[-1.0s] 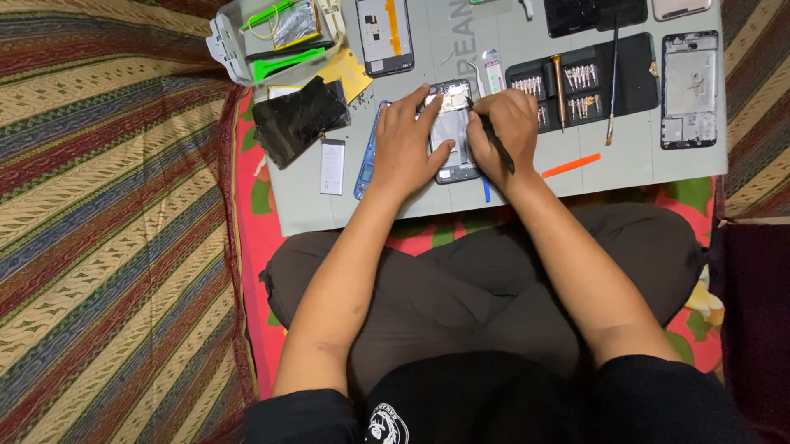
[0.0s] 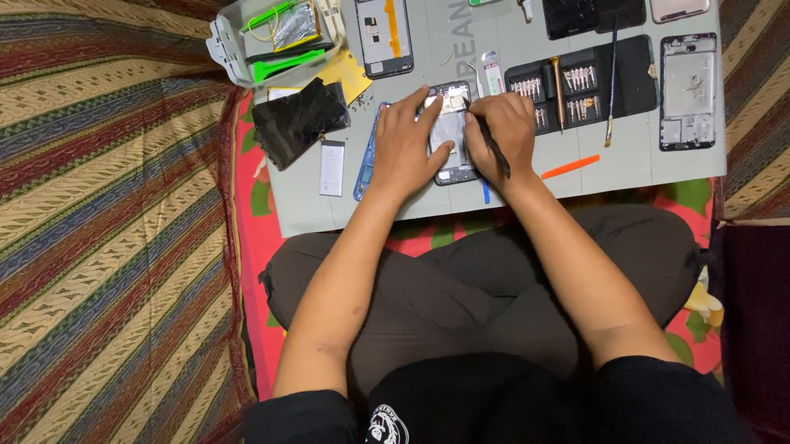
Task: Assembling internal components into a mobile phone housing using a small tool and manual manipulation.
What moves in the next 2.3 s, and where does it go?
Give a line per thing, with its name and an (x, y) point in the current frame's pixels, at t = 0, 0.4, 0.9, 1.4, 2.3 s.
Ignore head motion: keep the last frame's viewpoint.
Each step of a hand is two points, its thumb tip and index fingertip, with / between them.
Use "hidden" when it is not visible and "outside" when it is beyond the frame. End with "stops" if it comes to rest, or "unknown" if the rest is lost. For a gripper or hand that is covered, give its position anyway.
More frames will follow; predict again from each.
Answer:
black tweezers: (491, 142) (488, 139) (488, 139) (491, 144) (507, 171)
left hand: (450, 144)/(439, 100) (449, 146)/(430, 86) (451, 144)/(438, 96) stops
right hand: (467, 110)/(469, 113) (469, 118)/(471, 118) (466, 112)/(467, 116) (467, 112)/(471, 115) (474, 147)/(478, 150)

